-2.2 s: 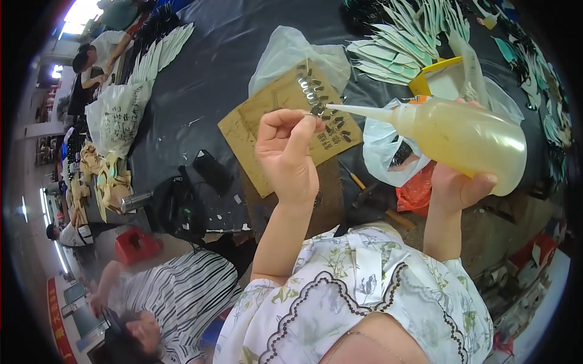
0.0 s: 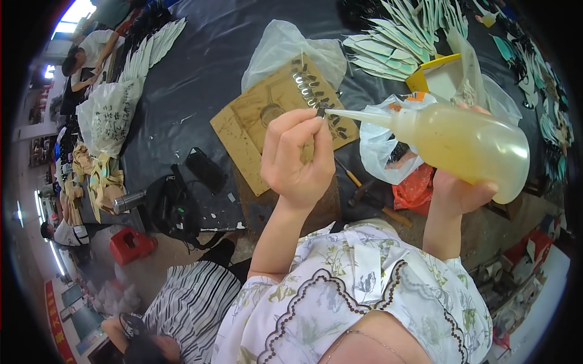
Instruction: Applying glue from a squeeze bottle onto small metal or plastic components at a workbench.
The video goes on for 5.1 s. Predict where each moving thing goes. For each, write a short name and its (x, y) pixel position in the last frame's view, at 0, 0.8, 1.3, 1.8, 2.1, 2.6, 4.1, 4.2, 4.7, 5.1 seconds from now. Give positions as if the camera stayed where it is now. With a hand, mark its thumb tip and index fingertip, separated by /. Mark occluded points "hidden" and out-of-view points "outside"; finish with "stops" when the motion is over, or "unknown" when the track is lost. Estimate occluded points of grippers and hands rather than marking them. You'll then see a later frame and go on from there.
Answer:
squeeze bottle of yellow glue: (463, 146) (491, 146) (464, 121) (449, 120) (424, 118) (441, 124) (455, 143) (455, 145) (452, 144) (460, 121)
small metal buckle with black tab: hidden hidden (286, 190) (287, 183) (293, 159) (306, 128) (310, 120) (309, 120) (314, 123) (303, 133)
left hand: (321, 123)/(318, 123) (287, 156)/(288, 150) (280, 195)/(282, 188) (293, 183)/(292, 180) (290, 159)/(296, 150) (301, 135)/(300, 125) (306, 134)/(303, 131) (307, 134)/(304, 131) (312, 136)/(311, 133) (305, 137)/(304, 135)
right hand: (497, 184)/(488, 110) (519, 166)/(508, 132) (499, 136)/(482, 105) (478, 125)/(464, 105) (454, 117)/(437, 102) (474, 141)/(465, 103) (490, 183)/(476, 107) (490, 185)/(476, 108) (486, 182)/(473, 104) (494, 143)/(485, 108)

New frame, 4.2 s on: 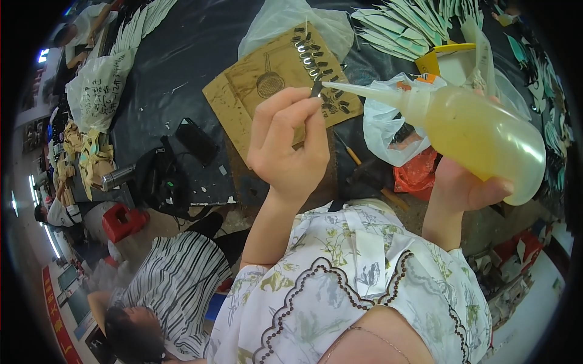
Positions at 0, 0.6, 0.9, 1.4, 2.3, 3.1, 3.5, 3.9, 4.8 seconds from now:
squeeze bottle of yellow glue: (478, 138) (476, 137) (482, 113) (493, 123) (459, 82) (442, 81) (440, 84) (439, 124) (461, 135)
small metal buckle with black tab: (316, 89) (321, 93) (304, 104) hidden hidden hidden hidden hidden hidden
small metal buckle with black tab: hidden hidden hidden hidden (292, 109) (284, 89) (281, 97) (280, 101) (300, 99)
left hand: (312, 106)/(310, 102) (317, 108)/(318, 104) (306, 109)/(305, 107) (302, 127)/(304, 122) (283, 111)/(287, 107) (280, 100)/(280, 91) (281, 102)/(273, 97) (275, 110)/(264, 102) (287, 108)/(281, 98)
right hand: (511, 190)/(502, 103) (510, 187)/(500, 98) (516, 144)/(508, 106) (524, 148)/(513, 112) (493, 93)/(465, 66) (476, 87)/(453, 65) (480, 94)/(458, 68) (475, 168)/(469, 83) (487, 189)/(483, 90)

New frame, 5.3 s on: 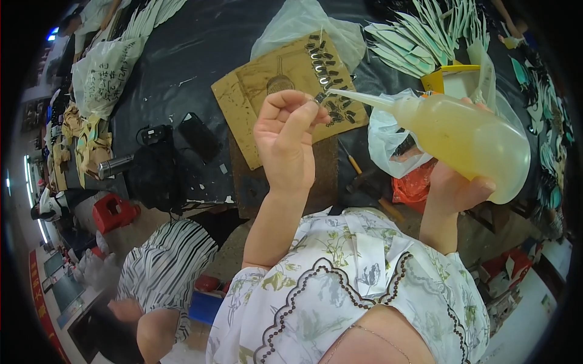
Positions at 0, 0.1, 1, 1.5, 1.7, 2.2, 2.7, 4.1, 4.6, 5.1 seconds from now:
squeeze bottle of yellow glue: (465, 141) (468, 141) (467, 142) (477, 127) (481, 133) (485, 133) (461, 117) (461, 139) (473, 130) (466, 137)
small metal buckle with black tab: (320, 97) (324, 97) (322, 100) (311, 112) (335, 123) hidden hidden hidden hidden hidden
small metal buckle with black tab: hidden hidden hidden hidden hidden (282, 181) (279, 178) (326, 97) (323, 90) (329, 94)
left hand: (310, 105)/(301, 96) (315, 107)/(305, 98) (316, 112)/(321, 112) (310, 118)/(309, 115) (330, 129)/(331, 128) (277, 152)/(279, 144) (279, 180)/(280, 178) (315, 103)/(313, 96) (320, 106)/(313, 100) (323, 107)/(324, 103)
right hand: (493, 190)/(489, 108) (500, 188)/(494, 108) (494, 197)/(489, 106) (505, 155)/(502, 123) (505, 159)/(502, 129) (512, 156)/(503, 125) (493, 134)/(482, 106) (486, 182)/(484, 105) (499, 170)/(491, 103) (494, 178)/(488, 104)

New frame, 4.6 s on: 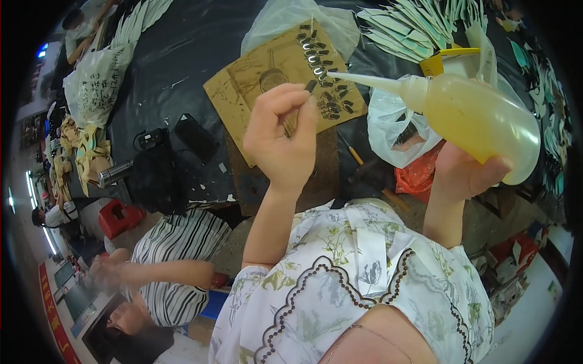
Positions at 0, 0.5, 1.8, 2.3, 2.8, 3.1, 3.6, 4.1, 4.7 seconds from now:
squeeze bottle of yellow glue: (477, 121) (470, 129) (483, 105) (463, 101) (458, 106) (467, 124) (477, 138) (480, 143) (471, 131)
small metal buckle with black tab: (311, 86) (316, 90) hidden (290, 44) stops
small metal buckle with black tab: hidden hidden hidden (290, 180) (325, 107) (331, 100) stops
left hand: (311, 102)/(302, 96) (314, 103)/(314, 99) (256, 107)/(256, 102) (288, 182)/(288, 178) (319, 117)/(319, 109) (323, 108)/(321, 94) (328, 111)/(322, 101) (327, 113)/(325, 111) (328, 106)/(327, 106)
right hand: (506, 166)/(496, 91) (501, 176)/(492, 92) (511, 121)/(498, 91) (500, 120)/(485, 87) (491, 121)/(478, 94) (500, 144)/(489, 104) (495, 172)/(487, 106) (507, 185)/(501, 111) (499, 169)/(490, 102)

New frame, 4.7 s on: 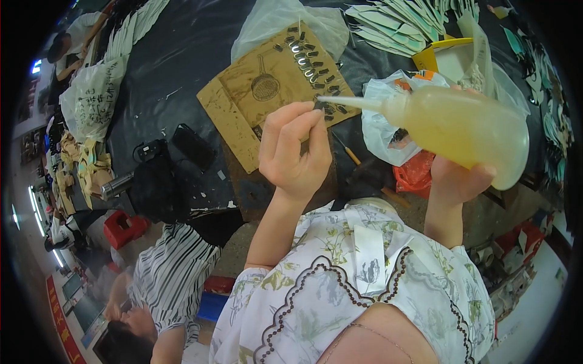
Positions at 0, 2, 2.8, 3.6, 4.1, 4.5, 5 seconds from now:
squeeze bottle of yellow glue: (465, 129) (458, 110) (467, 124) (472, 129) (471, 96) (473, 99) (465, 94)
small metal buckle with black tab: (319, 106) (284, 58) stops
small metal buckle with black tab: hidden (294, 165) (300, 104) (308, 103) (318, 121) (320, 125) (304, 99)
left hand: (316, 113)/(314, 114) (291, 158)/(291, 158) (293, 113)/(286, 103) (294, 110)/(290, 100) (301, 132)/(304, 130) (308, 133)/(307, 133) (296, 110)/(292, 104)
right hand: (496, 169)/(484, 96) (491, 123)/(477, 98) (504, 159)/(492, 95) (504, 182)/(492, 89) (515, 118)/(493, 77) (513, 120)/(491, 76) (502, 104)/(480, 74)

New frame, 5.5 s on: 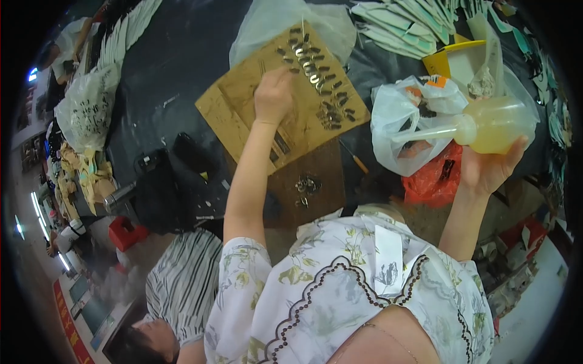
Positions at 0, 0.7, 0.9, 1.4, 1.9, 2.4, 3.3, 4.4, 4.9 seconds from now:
squeeze bottle of yellow glue: (499, 125) (482, 123) (476, 125) (377, 135) (434, 115) (481, 99) (493, 101) (486, 98) (477, 95)
small metal buckle with black tab: hidden (302, 183) (300, 188) (329, 136) (335, 133) (336, 154) (338, 166) (339, 162) (339, 149)
left hand: (285, 79)/(288, 76) (301, 187)/(299, 184) (299, 188)/(295, 188) (324, 141)/(321, 133) (329, 141)/(325, 130) (319, 159)/(319, 145) (335, 173)/(325, 156) (324, 169)/(325, 175) (322, 156)/(319, 157)
right hand: (525, 139)/(509, 108) (516, 138)/(497, 104) (510, 137)/(494, 109) (407, 114)/(362, 109) (466, 101)/(419, 80) (526, 119)/(502, 75) (547, 138)/(508, 60) (537, 125)/(503, 64) (519, 108)/(493, 64)

